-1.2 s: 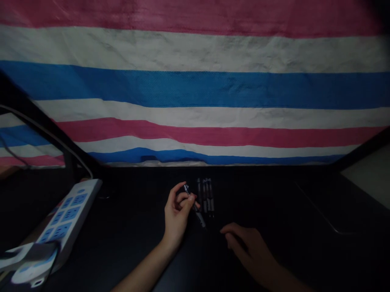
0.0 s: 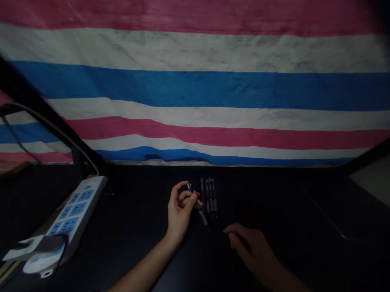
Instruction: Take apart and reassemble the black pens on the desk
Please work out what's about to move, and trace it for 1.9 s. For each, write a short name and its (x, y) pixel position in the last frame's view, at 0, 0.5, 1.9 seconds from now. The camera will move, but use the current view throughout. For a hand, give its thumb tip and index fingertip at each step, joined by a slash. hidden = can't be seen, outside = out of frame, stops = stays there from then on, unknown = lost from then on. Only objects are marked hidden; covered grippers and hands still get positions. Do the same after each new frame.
black pen: (199, 206) (195, 202) (210, 196)
black pen: (214, 197) (214, 197) (224, 197)
left hand: (197, 194)/(188, 183) (197, 193)/(190, 180) (201, 210)/(214, 206)
right hand: (230, 234)/(223, 236) (231, 233)/(223, 235) (235, 221)/(228, 201)

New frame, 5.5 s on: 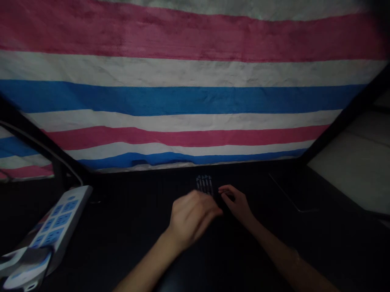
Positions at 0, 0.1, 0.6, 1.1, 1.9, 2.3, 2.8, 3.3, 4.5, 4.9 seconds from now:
black pen: (199, 185) (199, 186) (201, 190) (201, 189) (202, 196) (204, 202) (203, 204) (200, 207) stops
left hand: (209, 206)/(213, 202) (208, 205)/(207, 190) (204, 209)/(203, 194) (201, 202)/(204, 188) (204, 207)/(212, 205) (198, 192)/(199, 183) (200, 194)/(202, 192) (200, 194)/(201, 194) stops
right hand: (223, 194)/(219, 190) (221, 197)/(217, 190) (215, 207)/(211, 193) (218, 201)/(213, 192) (210, 208)/(207, 216) (209, 211)/(205, 225) (207, 217)/(204, 230) (208, 214)/(202, 225) (206, 223)/(202, 228) (206, 224)/(201, 228)

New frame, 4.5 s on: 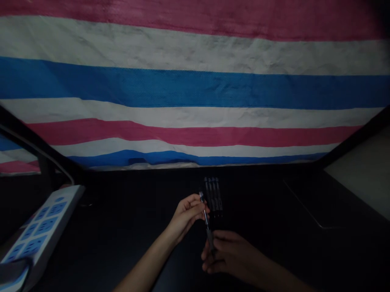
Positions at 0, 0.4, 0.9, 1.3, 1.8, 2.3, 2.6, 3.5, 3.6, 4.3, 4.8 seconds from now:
black pen: (207, 221) (206, 220) (203, 222) (203, 219) (205, 222) (206, 221) (206, 219) (207, 222) (206, 221) (200, 212) (202, 215)
left hand: (206, 204)/(206, 204) (206, 204)/(205, 204) (195, 193)/(194, 193) (197, 195)/(195, 194) (204, 205)/(202, 203) (207, 208)/(204, 206) (207, 207)/(202, 205) (208, 209)/(203, 208) (208, 210)/(203, 207) (202, 201)/(199, 187) (205, 201)/(199, 187)
right hand: (212, 240)/(207, 245) (213, 242)/(206, 244) (212, 270)/(212, 258) (213, 271)/(212, 259) (212, 260)/(212, 253) (213, 233)/(207, 247) (212, 240)/(212, 248) (213, 237)/(207, 249) (212, 239)/(209, 250) (217, 226)/(208, 228) (216, 230)/(209, 233)

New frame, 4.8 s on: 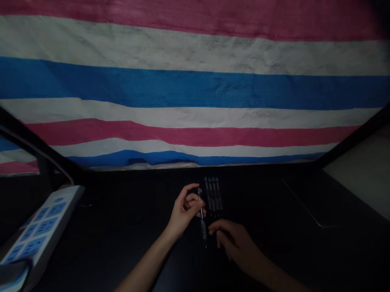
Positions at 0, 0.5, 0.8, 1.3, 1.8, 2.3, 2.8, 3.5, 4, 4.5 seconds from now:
black pen: (202, 216) (200, 210) (199, 208) (200, 197) (202, 196) (199, 196) stops
black pen: (212, 195) (212, 195) (212, 195) (212, 195) (212, 195) (212, 195) (211, 196) (204, 212) (198, 229) (196, 228)
left hand: (205, 201)/(199, 187) (201, 197)/(195, 184) (199, 196)/(193, 183) (200, 202)/(200, 184) (198, 208)/(208, 205) (198, 207)/(207, 204) (199, 207)/(208, 203) (198, 195)/(203, 202) (196, 196)/(199, 205) (193, 196)/(195, 206)
right hand: (217, 230)/(209, 233) (216, 232)/(209, 233) (216, 236)/(208, 237) (215, 237)/(208, 240) (223, 225)/(207, 213) (213, 217)/(207, 212) (213, 219)/(211, 221) (207, 234)/(217, 233) (202, 239)/(196, 252) (203, 240)/(199, 249)

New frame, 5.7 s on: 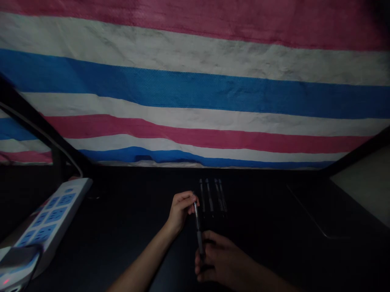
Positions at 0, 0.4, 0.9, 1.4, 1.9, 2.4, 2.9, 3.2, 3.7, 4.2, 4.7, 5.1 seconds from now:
black pen: (199, 227) (199, 228) (200, 227) (198, 226) (203, 223) (203, 224) (201, 221) (201, 221) (203, 221) (203, 208) (199, 206) (197, 203)
left hand: (198, 196)/(199, 205) (198, 196)/(199, 205) (196, 192)/(197, 201) (186, 185)/(188, 189) (199, 196)/(200, 204) (199, 198)/(200, 205) (198, 196)/(198, 203) (198, 196)/(198, 202) (199, 197)/(200, 203) (202, 198)/(203, 185) (199, 193)/(195, 181) (198, 192)/(193, 178)
right hand: (204, 249)/(199, 244) (204, 245)/(197, 247) (201, 260)/(199, 255) (202, 270)/(202, 261) (202, 255)/(207, 249) (209, 233)/(202, 248) (207, 239)/(203, 246) (207, 238)/(203, 247) (207, 240)/(206, 255) (210, 228)/(203, 238) (211, 232)/(207, 239) (212, 232)/(207, 241)

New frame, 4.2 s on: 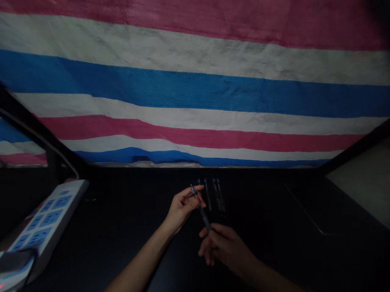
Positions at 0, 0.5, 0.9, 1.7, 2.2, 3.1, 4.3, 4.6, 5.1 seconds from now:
black pen: (208, 197) (208, 197) (208, 197) (208, 197) (208, 197) (209, 197) (214, 202) (210, 200) (208, 201)
black pen: (201, 208) (197, 206) (195, 203) (196, 204) (195, 202) (200, 198) stops
left hand: (200, 198)/(201, 185) (197, 193)/(193, 181) (196, 192)/(191, 178) (196, 192)/(190, 181) (197, 192)/(190, 178) (204, 219)/(210, 206) (203, 208)/(207, 194) (194, 194)/(195, 186) (194, 198)/(198, 193)
right hand: (208, 228)/(201, 238) (210, 232)/(205, 239) (210, 232)/(206, 241) (210, 233)/(206, 241) (210, 234)/(206, 242) (216, 234)/(204, 223) (220, 232)/(210, 230) (216, 229)/(206, 225) (214, 231)/(204, 226)

